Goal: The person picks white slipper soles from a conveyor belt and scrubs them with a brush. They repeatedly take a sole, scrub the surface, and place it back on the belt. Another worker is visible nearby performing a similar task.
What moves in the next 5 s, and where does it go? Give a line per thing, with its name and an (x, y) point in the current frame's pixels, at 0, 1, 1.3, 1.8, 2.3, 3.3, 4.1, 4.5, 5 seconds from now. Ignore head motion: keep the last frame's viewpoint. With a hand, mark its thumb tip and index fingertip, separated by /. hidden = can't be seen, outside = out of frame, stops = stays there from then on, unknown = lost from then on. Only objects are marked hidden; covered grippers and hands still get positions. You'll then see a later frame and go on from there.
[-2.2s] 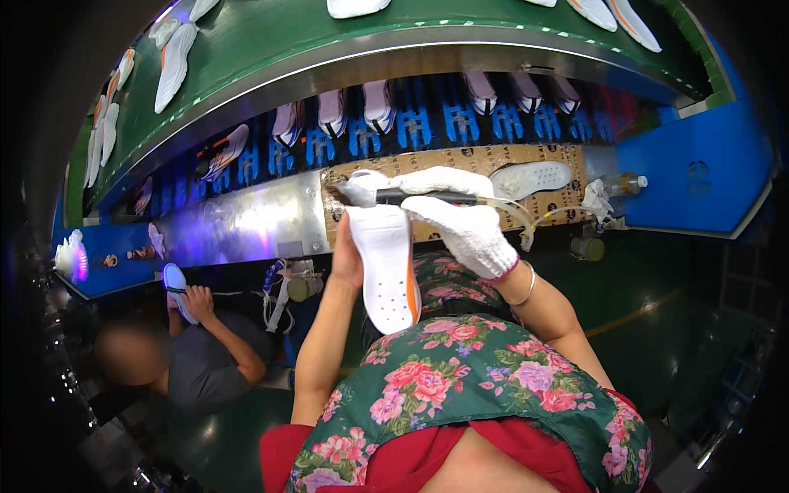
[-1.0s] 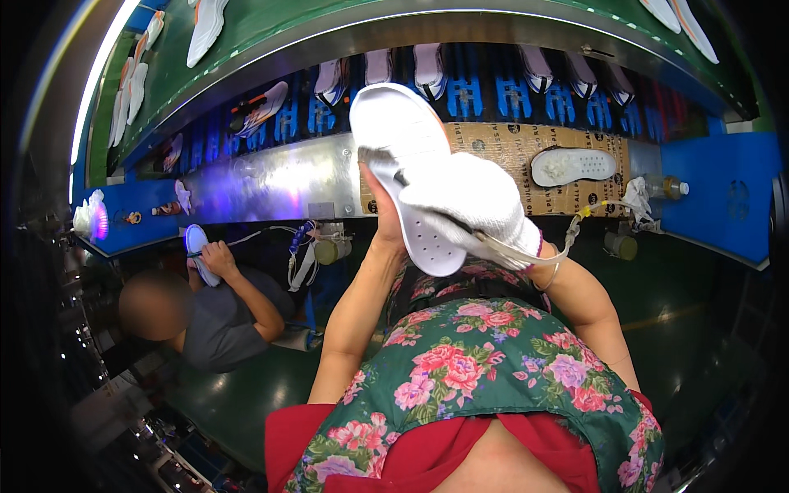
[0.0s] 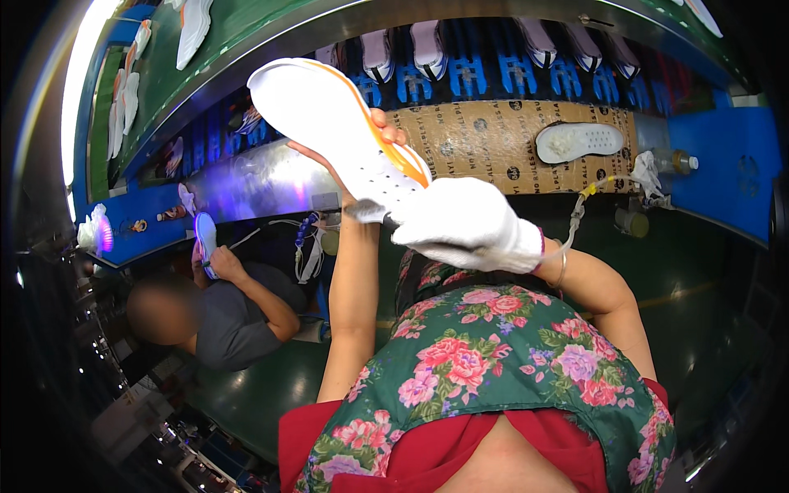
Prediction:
glue brush with feed tube: (392, 221) (398, 214) (401, 203) (414, 193) (452, 122) (421, 157) (399, 117) (397, 140) (394, 141)
white sole with orange trim: (343, 133) (403, 115) (430, 127) (436, 143) (411, 141) (394, 129) (412, 114) (392, 112) (362, 94)
left hand: (285, 150)/(360, 103) (343, 81)/(436, 93) (405, 79)/(442, 103) (452, 100)/(446, 122) (402, 120)/(441, 121) (344, 158)/(418, 111) (385, 149)/(442, 117) (358, 141)/(421, 100) (334, 126)/(403, 80)
right hand: (418, 241)/(402, 235) (425, 243)/(405, 238) (423, 233)/(409, 230) (436, 219)/(423, 211) (470, 137)/(466, 119) (449, 194)/(433, 168) (430, 156)/(421, 131) (430, 166)/(421, 140) (414, 182)/(404, 163)

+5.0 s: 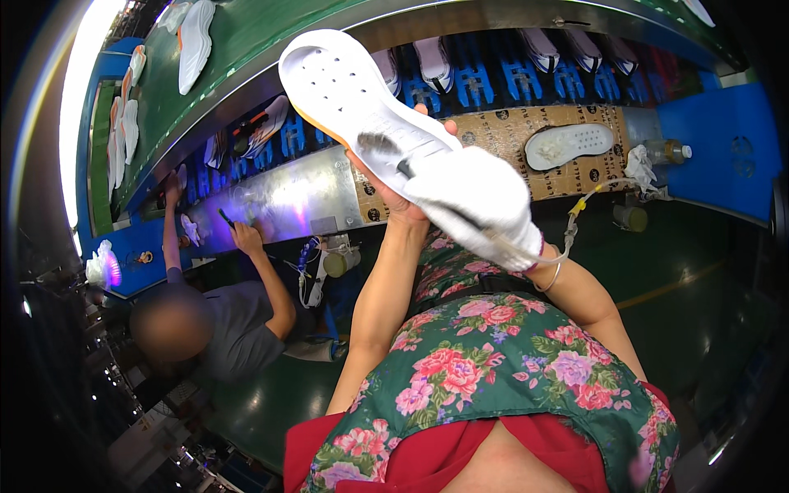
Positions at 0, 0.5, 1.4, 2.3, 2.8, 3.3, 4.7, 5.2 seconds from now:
glue brush with feed tube: (406, 166) (416, 198) (416, 238) (423, 197) (477, 80) (455, 231) (499, 183) (484, 184)
white sole with orange trim: (367, 120) (359, 117) (397, 113) (417, 112) (430, 146) (369, 137) outside outside
left hand: (343, 153)/(406, 104) (325, 155)/(398, 98) (313, 128)/(429, 100) (338, 103)/(439, 89) (374, 141)/(445, 127) (320, 150)/(399, 130) (314, 10)/outside (225, 38)/(191, 32)
right hand: (427, 203)/(417, 186) (439, 214)/(434, 199) (441, 252)/(433, 240) (439, 230)/(434, 215) (491, 110)/(484, 88) (479, 237)/(472, 217) (519, 186)/(515, 174) (502, 184)/(495, 173)

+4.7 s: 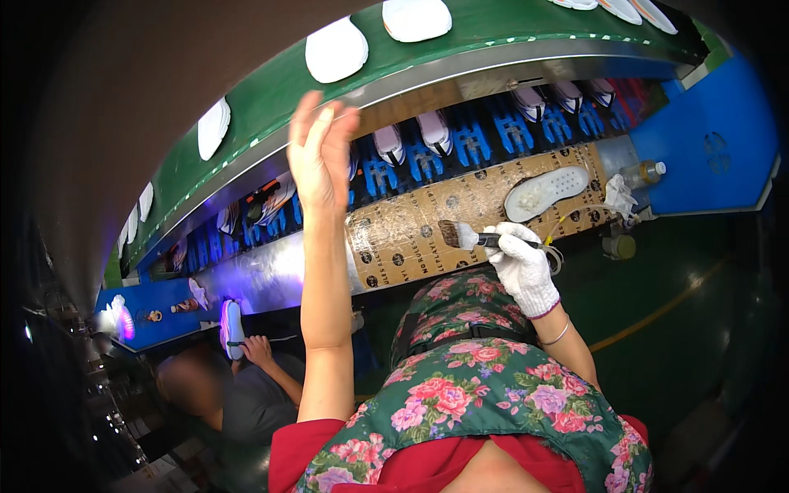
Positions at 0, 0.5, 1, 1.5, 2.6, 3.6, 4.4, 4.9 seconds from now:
glue brush with feed tube: (487, 239) (474, 242) (459, 229) (390, 284) (366, 261) (353, 308) (358, 297) (360, 327)
white sole with orange trim: (213, 127) (218, 119) (219, 203) (383, 312) (386, 267) (328, 253) (305, 244) (323, 234)
left hand: (319, 104)/(313, 90) (235, 119)/(203, 109) (201, 282)/(194, 270) (322, 262)/(341, 246) (347, 269)/(394, 223) (296, 267)/(365, 234) (268, 256)/(322, 219) (276, 233)/(353, 209)
right hand: (504, 239)/(500, 229) (490, 240)/(483, 231) (476, 224)/(467, 215) (412, 287)/(401, 269) (401, 275)/(382, 261) (380, 320)/(362, 315) (382, 323)/(359, 320) (385, 346)/(367, 344)

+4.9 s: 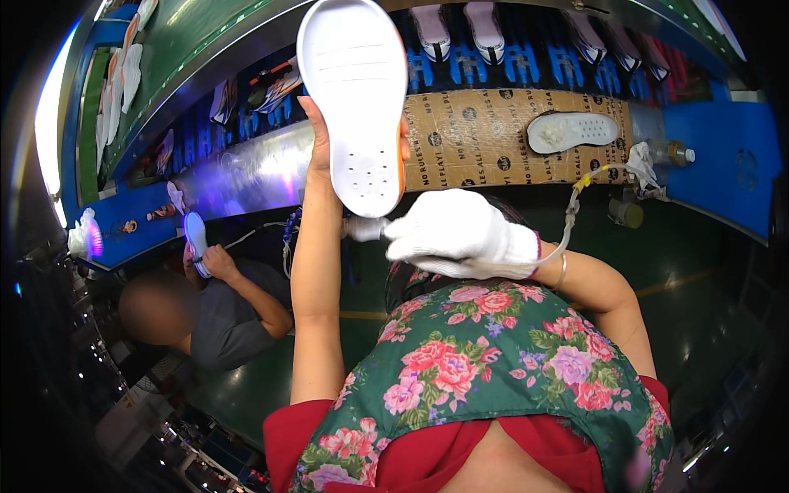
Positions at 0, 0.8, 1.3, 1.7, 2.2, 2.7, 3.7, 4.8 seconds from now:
glue brush with feed tube: (387, 229) (406, 202) (461, 130) (458, 155) (469, 143) (445, 103) (406, 139) (414, 172)
white sole with orange trim: (357, 105) (428, 141) (406, 124) (409, 146) (424, 133) (445, 130) (402, 105) (363, 89)
left hand: (288, 104)/(396, 86) (422, 105)/(422, 113) (370, 109)/(431, 110) (382, 140)/(417, 127) (369, 162)/(418, 115) (416, 154)/(461, 124) (364, 130)/(429, 89) (316, 120)/(398, 70)
right hand: (414, 258)/(397, 253) (427, 232)/(415, 232) (475, 145)/(473, 127) (467, 176)/(461, 160) (490, 186)/(487, 160) (464, 161)/(456, 129) (444, 168)/(437, 140) (438, 203)/(426, 192)

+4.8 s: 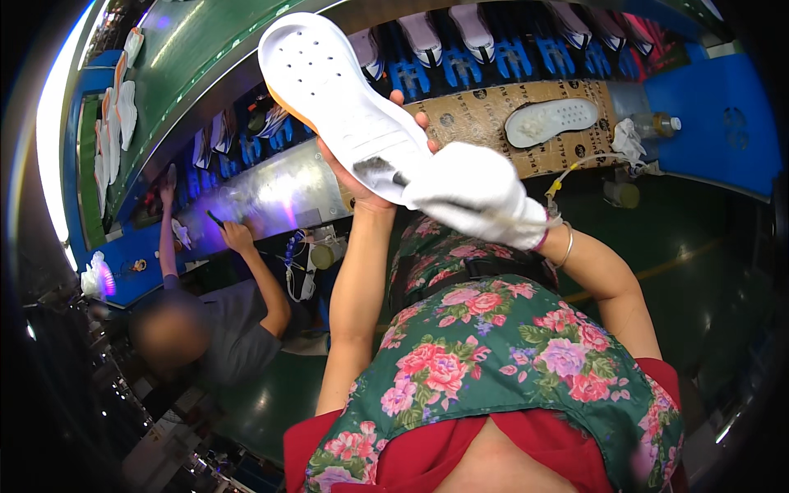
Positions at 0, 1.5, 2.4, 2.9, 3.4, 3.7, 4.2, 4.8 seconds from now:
glue brush with feed tube: (402, 180) (395, 218) (423, 92) (498, 134) (448, 151) (437, 147) (419, 142) (347, 182)
white sole with orange trim: (348, 111) (376, 107) (378, 137) (247, 92) hidden hidden hidden outside
white sole with orange trim: (127, 113) (127, 113) (127, 113) (127, 113) (130, 132) (133, 145) (140, 171) (338, 224)
left hand: (310, 144)/(377, 89) (303, 112)/(413, 82) (348, 141)/(406, 116) (215, 180)/(328, 58) (219, 35)/(252, 11) (144, 109)/(142, 110) (167, 180)/(160, 185) (288, 162)/(306, 150)
right hand: (428, 206)/(415, 197) (420, 238)/(410, 227) (442, 111)/(434, 90) (519, 139)/(514, 122) (465, 153)/(462, 140) (450, 147)/(450, 135) (433, 137)/(431, 127) (368, 185)/(359, 166)

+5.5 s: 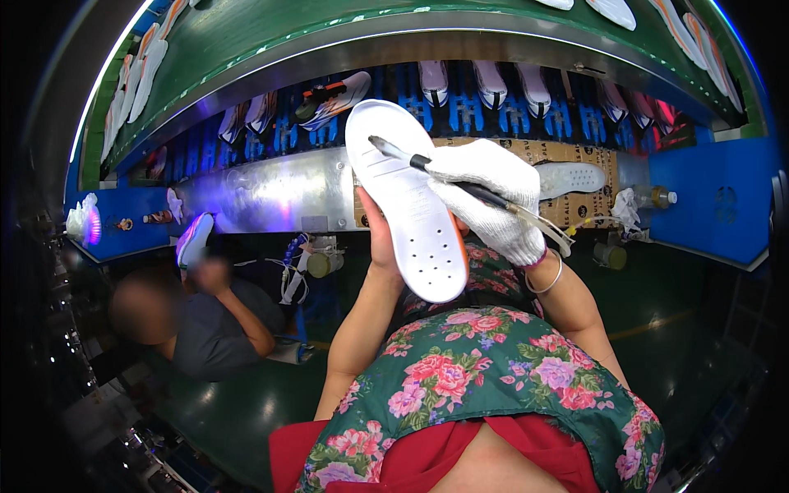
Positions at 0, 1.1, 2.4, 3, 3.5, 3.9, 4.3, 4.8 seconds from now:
glue brush with feed tube: (420, 163) (392, 197) (374, 254) (387, 222) (390, 240) (428, 203) (437, 171) (412, 185)
white sole with orange trim: (406, 201) (384, 178) (337, 149) (373, 141) (420, 167) (401, 149) (403, 169) (387, 186)
left hand: (348, 189)/(428, 167) (333, 176)/(385, 148) (280, 152)/(352, 110) (312, 117)/(406, 114) (412, 125)/(425, 148) (379, 100)/(428, 119) (410, 169)/(431, 169) (332, 223)/(386, 174)
right hand: (441, 187)/(437, 165) (416, 229)/(398, 218) (397, 269)/(386, 263) (408, 256)/(393, 245) (409, 266)/(395, 255) (446, 213)/(441, 196) (455, 183)/(448, 167) (430, 210)/(427, 192)

